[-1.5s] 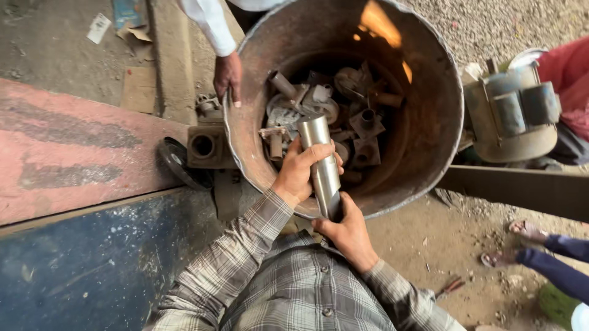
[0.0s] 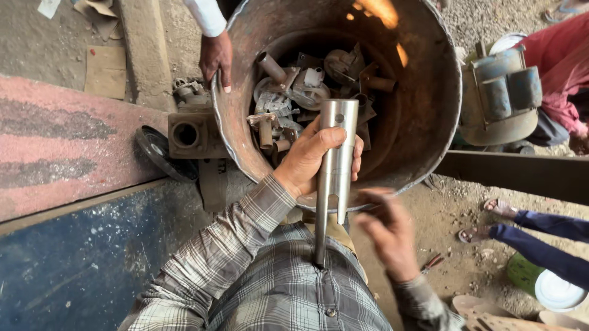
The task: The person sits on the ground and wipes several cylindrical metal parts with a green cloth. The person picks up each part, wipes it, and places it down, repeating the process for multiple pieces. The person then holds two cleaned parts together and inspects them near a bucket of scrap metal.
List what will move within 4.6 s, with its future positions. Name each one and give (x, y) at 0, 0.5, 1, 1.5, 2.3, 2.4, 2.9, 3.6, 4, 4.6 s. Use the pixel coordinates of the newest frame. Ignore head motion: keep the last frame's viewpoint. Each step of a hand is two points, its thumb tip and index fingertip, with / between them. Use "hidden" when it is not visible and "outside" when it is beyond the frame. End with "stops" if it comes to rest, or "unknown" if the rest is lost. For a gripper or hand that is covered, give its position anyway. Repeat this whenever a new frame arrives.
short steel sleeve with holes: (339, 122) (338, 128) (346, 146) (334, 145) (315, 144) (317, 144) (317, 146) (326, 135) (332, 133) (336, 116)
long slotted steel tube: (330, 191) (326, 196) (324, 214) (317, 213) (301, 207) (302, 208) (306, 211) (311, 190) (316, 191) (320, 190)
left hand: (343, 132)/(352, 123) (329, 127)/(346, 124) (331, 139)/(367, 155) (315, 131)/(350, 153) (286, 131)/(342, 149) (288, 131)/(342, 149) (293, 133)/(339, 144) (303, 119)/(341, 136) (310, 117)/(347, 140) (315, 112)/(340, 133)
right hand: (360, 216)/(359, 192) (364, 165)/(358, 141) (367, 137)/(340, 108) (346, 121)/(344, 107) (355, 178)/(338, 168) (356, 175)/(338, 166) (357, 163)/(341, 146) (371, 104)/(381, 73) (345, 108)/(347, 92) (343, 108)/(328, 93)

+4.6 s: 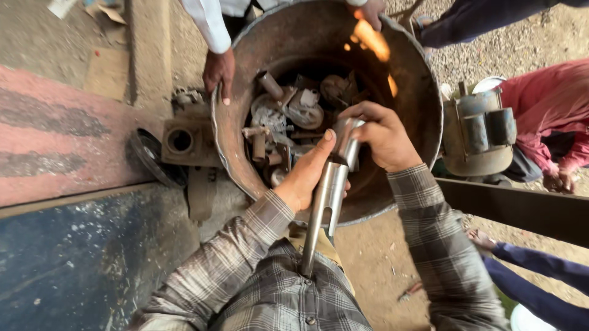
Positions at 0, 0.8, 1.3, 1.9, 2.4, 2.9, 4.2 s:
short steel sleeve with holes: (347, 141) (340, 146) (340, 146) (339, 147) (336, 141) (344, 106) (334, 106)
long slotted steel tube: (323, 210) (325, 211) (326, 212) (327, 210) (325, 203) (329, 168) (337, 172)
left hand: (328, 135)/(347, 156) (323, 133)/(349, 159) (331, 138)/(348, 155) (329, 139)/(346, 150) (327, 137)/(341, 150) (335, 94)/(347, 121) (333, 112)/(345, 106)
right hand: (355, 135)/(342, 119) (355, 139)/(340, 125) (388, 138)/(373, 121) (414, 176)/(359, 171) (427, 178)/(363, 167) (434, 146)/(381, 132) (321, 218)/(319, 200)

